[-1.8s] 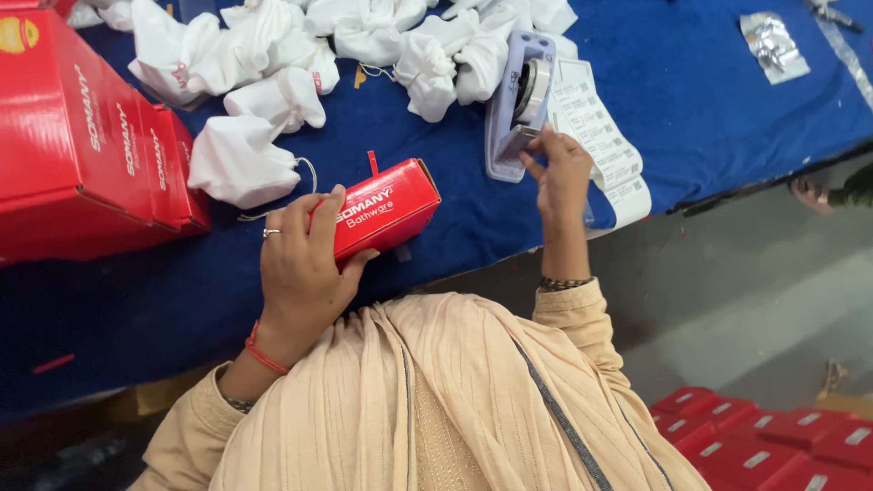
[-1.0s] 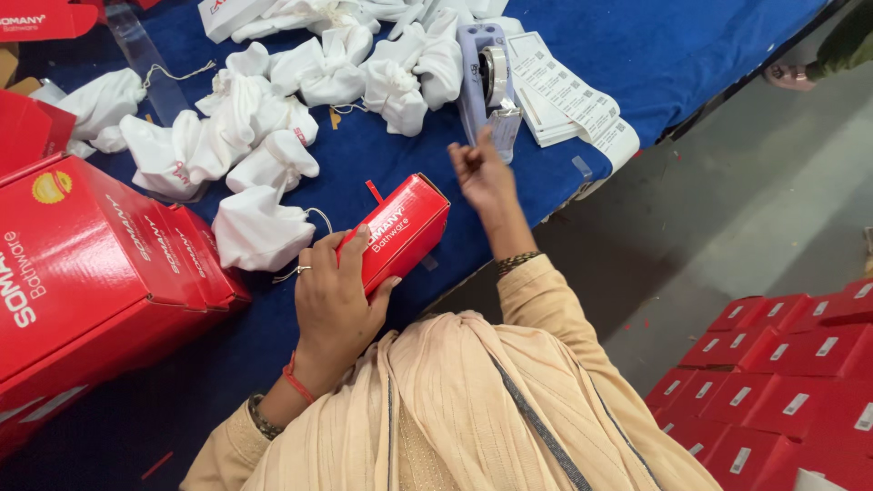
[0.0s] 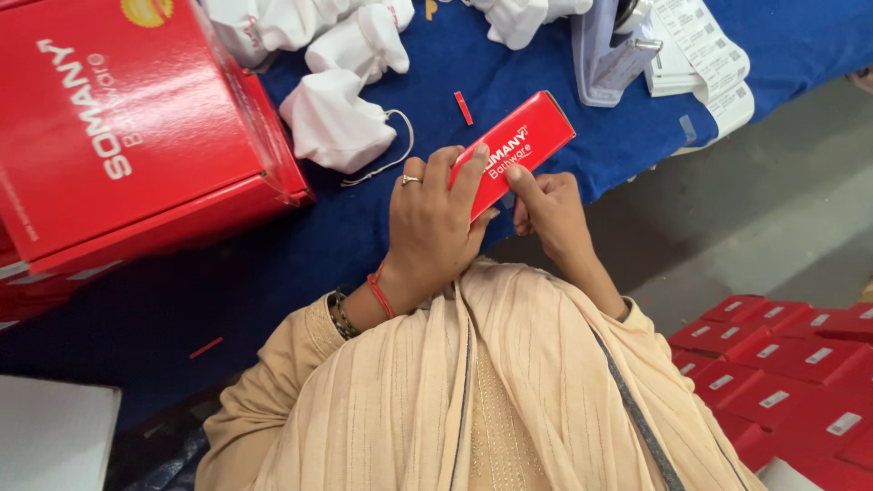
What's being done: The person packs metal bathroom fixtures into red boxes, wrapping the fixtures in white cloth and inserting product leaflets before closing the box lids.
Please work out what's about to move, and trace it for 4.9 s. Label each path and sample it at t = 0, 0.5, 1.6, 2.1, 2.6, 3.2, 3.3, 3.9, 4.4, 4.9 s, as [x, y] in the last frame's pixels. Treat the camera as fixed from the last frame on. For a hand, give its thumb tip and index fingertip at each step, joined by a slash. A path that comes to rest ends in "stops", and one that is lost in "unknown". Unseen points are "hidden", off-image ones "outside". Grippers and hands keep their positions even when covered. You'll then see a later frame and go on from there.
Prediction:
red Somany box: [507, 154] [534, 160] [123, 137] stops
red Somany box: hidden hidden outside outside outside [592, 176] [593, 212] [465, 380] [512, 196] [465, 187]
fixture in white cloth pouch: [336, 120] [336, 120] [336, 120] [336, 120] [336, 120] [339, 111] [340, 109] [344, 100] [472, 46] [469, 47]
white product leaflet: hidden hidden hidden hidden hidden hidden hidden hidden [691, 71] [660, 63]
left hand: [490, 214]/[482, 149] [534, 221]/[504, 170] [328, 301]/[267, 317] [352, 297]/[319, 286] [352, 294]/[320, 280] [434, 187]/[406, 165] [433, 180]/[427, 178] [355, 490]/[340, 455] [384, 250]/[356, 232] [348, 175]/[358, 200]
right hand: [515, 173]/[520, 216] [519, 197]/[523, 220] [510, 127]/[522, 139] outside unknown

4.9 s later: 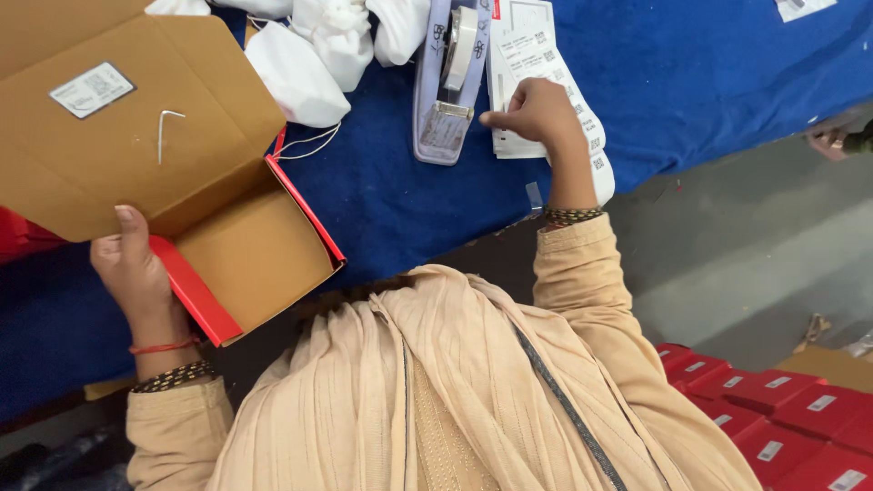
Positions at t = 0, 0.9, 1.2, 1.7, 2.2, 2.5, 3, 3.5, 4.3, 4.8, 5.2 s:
red Somany box: [232, 232] [40, 378] stops
fixture in white cloth pouch: [296, 75] [296, 75] [296, 75] [296, 75] [296, 75] [296, 75] [296, 75] [296, 75] [296, 75] [322, 82] [304, 200]
white product leaflet: [518, 102] [515, 83] [509, 82] [511, 93] [549, 11] [320, 290] [189, 287] [225, 287] [230, 270] [235, 311] [184, 276]
left hand: [120, 205]/[144, 234] [37, 298]/outside [26, 297]/outside [14, 291]/outside [64, 269]/[2, 258] [313, 312]/[254, 242] [170, 250]/[191, 266] [193, 281]/[195, 267] [262, 314]/[252, 307] [266, 312]/[250, 283] [168, 261]/[247, 247]
right hand: [489, 118]/[520, 113] [490, 111]/[527, 109] [490, 110]/[520, 110] [493, 118]/[520, 114] [575, 15]/[577, 9] [413, 260]/[356, 251] [258, 252]/[153, 239] [245, 274]/[201, 217] [334, 128]/[319, 106] [326, 106]/[329, 66] [362, 235]/[350, 223]

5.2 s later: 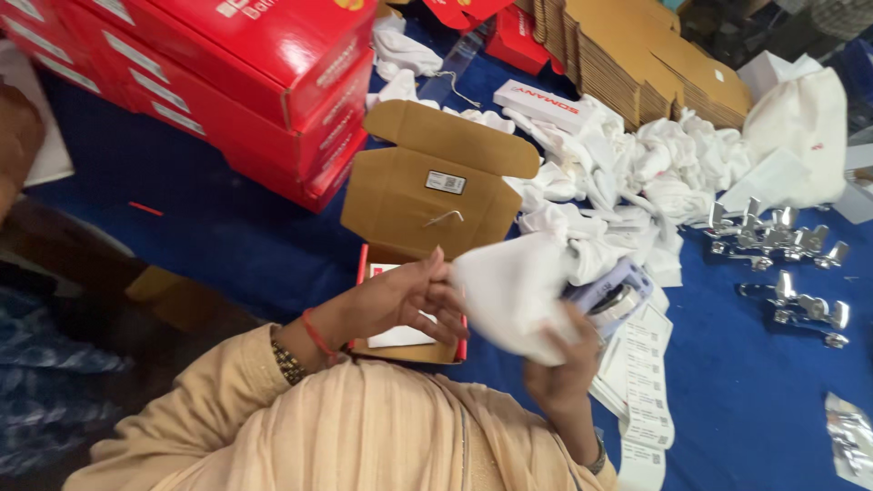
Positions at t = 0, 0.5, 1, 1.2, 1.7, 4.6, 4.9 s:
fixture in white cloth pouch: [511, 293] [396, 317] [434, 296] [431, 308] [412, 327] [444, 305] [424, 334]
left hand: [440, 267]/[465, 293] [417, 282]/[424, 297] [447, 302]/[424, 253] [447, 315]/[432, 266] [416, 334]/[427, 311] [431, 309]/[478, 279] [379, 282]/[388, 247]
right hand: [532, 337]/[547, 321] [425, 375]/[399, 345] [459, 294]/[443, 276] [446, 305]/[441, 278] [446, 314]/[430, 299] unknown

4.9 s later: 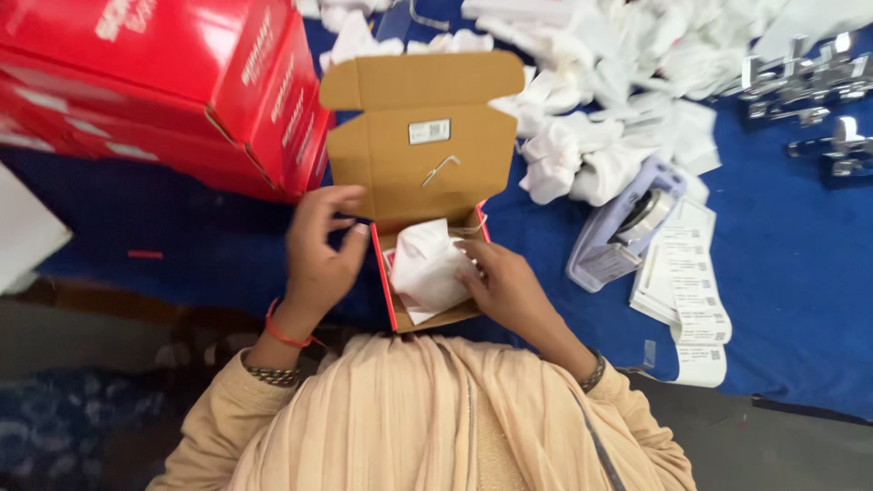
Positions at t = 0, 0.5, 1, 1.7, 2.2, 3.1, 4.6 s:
red Somany box: [430, 232] [431, 231] [446, 239] [428, 256] [439, 241] [451, 199] [485, 235]
left hand: [363, 228]/[362, 189] [394, 141]/[391, 126] [407, 261]/[398, 223] [376, 309]/[381, 267] [404, 273]/[382, 217] [405, 238]/[384, 155] [456, 273]/[422, 181]
right hand: [462, 267]/[462, 240] [494, 128]/[496, 98] [463, 283]/[499, 211] [454, 328]/[464, 273] [467, 254]/[468, 205] [536, 203]/[544, 166] [545, 266]/[574, 198]

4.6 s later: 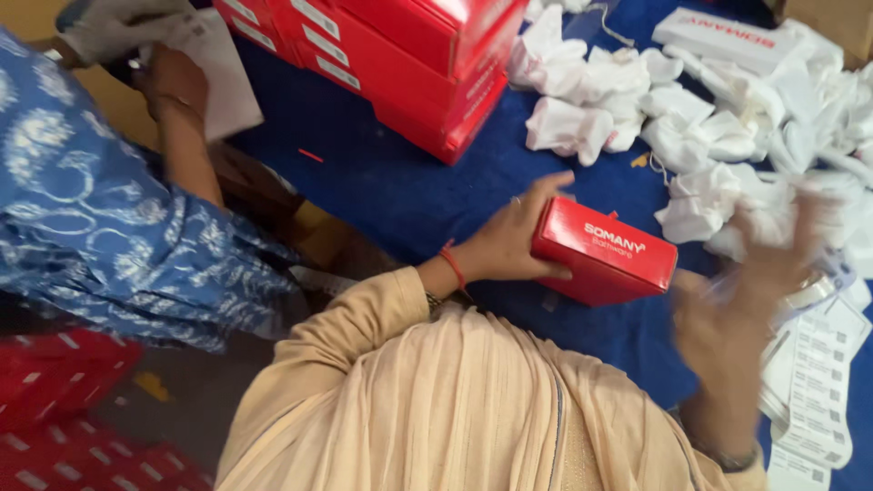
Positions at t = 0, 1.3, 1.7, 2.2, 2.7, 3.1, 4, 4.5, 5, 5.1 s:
red Somany box: [604, 252] outside [471, 2] outside outside stops
red Somany box: outside outside outside [546, 96] [592, 236] [525, 216] [557, 206] stops
white product leaflet: [763, 325] [763, 325] [763, 325] [763, 325] [763, 325] [763, 325] [804, 325] outside [680, 248] [640, 245]
strip of barcode labels: [818, 396] [818, 396] [818, 396] [818, 396] [818, 396] [827, 351] [833, 367] stops
left hand: [568, 277]/[565, 187] [510, 29]/outside [509, 24]/outside [547, 19]/outside [549, 184]/[546, 183] [473, 166]/[461, 150] [424, 177]/[425, 175] [558, 209]/[545, 180] [624, 242]/[602, 245] [607, 227]/[574, 242]
right hand: [670, 286]/[716, 234] outside unknown

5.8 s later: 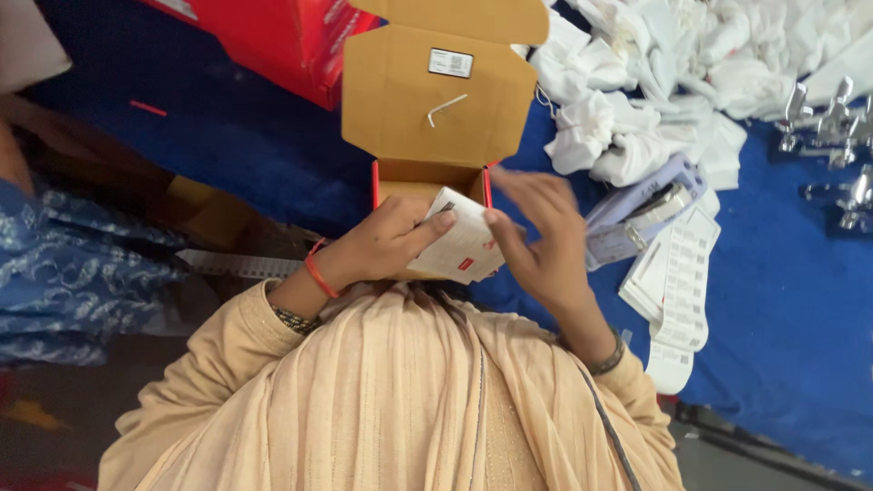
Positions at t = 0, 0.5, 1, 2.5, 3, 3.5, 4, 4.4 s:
fixture in white cloth pouch: [582, 134] [582, 134] [589, 144] [455, 220] [496, 263] [475, 201] [480, 205] [459, 210]
white product leaflet: [457, 239] [439, 245] [427, 224] hidden [424, 197] [424, 197] [424, 197] hidden
left hand: [452, 216]/[460, 225] [441, 213]/[435, 215] [401, 256]/[413, 256] [411, 188]/[432, 176] [494, 243]/[498, 211] [478, 171]/[450, 143] [451, 198]/[474, 222] [483, 265]/[449, 186]
right hand: [493, 218]/[500, 188] [466, 239]/[472, 237] [571, 183]/[573, 155] [492, 277]/[512, 225] [557, 187]/[519, 221] [563, 161]/[537, 189] [551, 168]/[531, 191] [524, 162]/[508, 178]

